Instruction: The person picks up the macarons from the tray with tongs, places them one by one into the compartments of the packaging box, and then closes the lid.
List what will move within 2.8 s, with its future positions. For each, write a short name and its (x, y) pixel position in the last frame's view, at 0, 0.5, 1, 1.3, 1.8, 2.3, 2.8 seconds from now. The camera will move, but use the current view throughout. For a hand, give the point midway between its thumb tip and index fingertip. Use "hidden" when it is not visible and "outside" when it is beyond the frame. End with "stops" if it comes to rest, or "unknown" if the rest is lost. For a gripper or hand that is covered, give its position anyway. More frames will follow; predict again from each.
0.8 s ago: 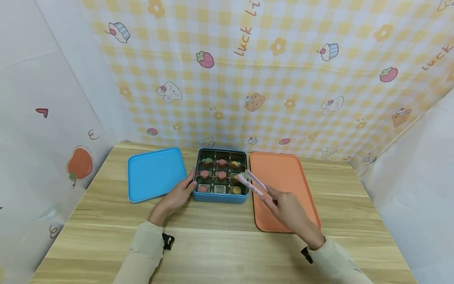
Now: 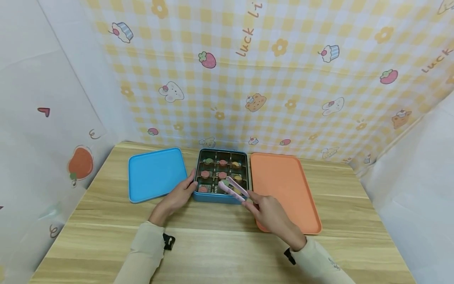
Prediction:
pink tongs: (240, 192) (240, 192) (249, 188) (272, 187) (287, 198) (285, 200) (283, 199)
right hand: (241, 199) (241, 199) (250, 194) (272, 197) (288, 209) (287, 214) (277, 199)

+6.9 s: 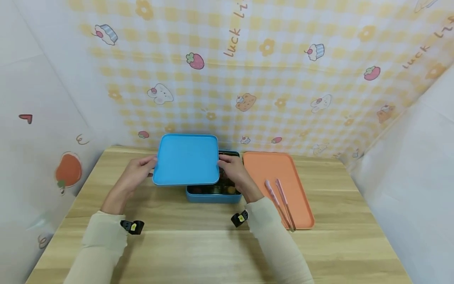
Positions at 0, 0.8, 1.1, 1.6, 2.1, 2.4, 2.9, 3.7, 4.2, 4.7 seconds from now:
blue box lid: (187, 159) (204, 158) (207, 156) (212, 149) (213, 145) (213, 145) (215, 145) (214, 152) (214, 161) hidden
left hand: (154, 156) (171, 155) (175, 155) (179, 150) (180, 145) (178, 145) (175, 142) (179, 154) (182, 160) unknown
right hand: (214, 157) (230, 158) (234, 155) (240, 150) (242, 148) (242, 148) (244, 149) (243, 154) (239, 165) unknown

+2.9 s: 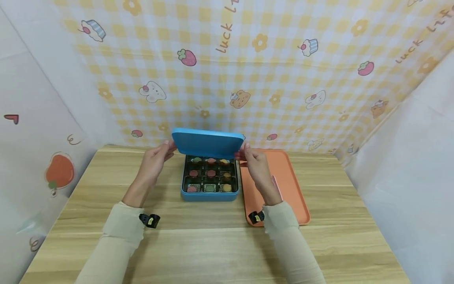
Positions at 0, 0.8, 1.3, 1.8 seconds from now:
blue box lid: (209, 144) (208, 151) (209, 160) hidden
left hand: (169, 140) (173, 153) (176, 159) unknown
right hand: (238, 147) (237, 152) (234, 163) unknown

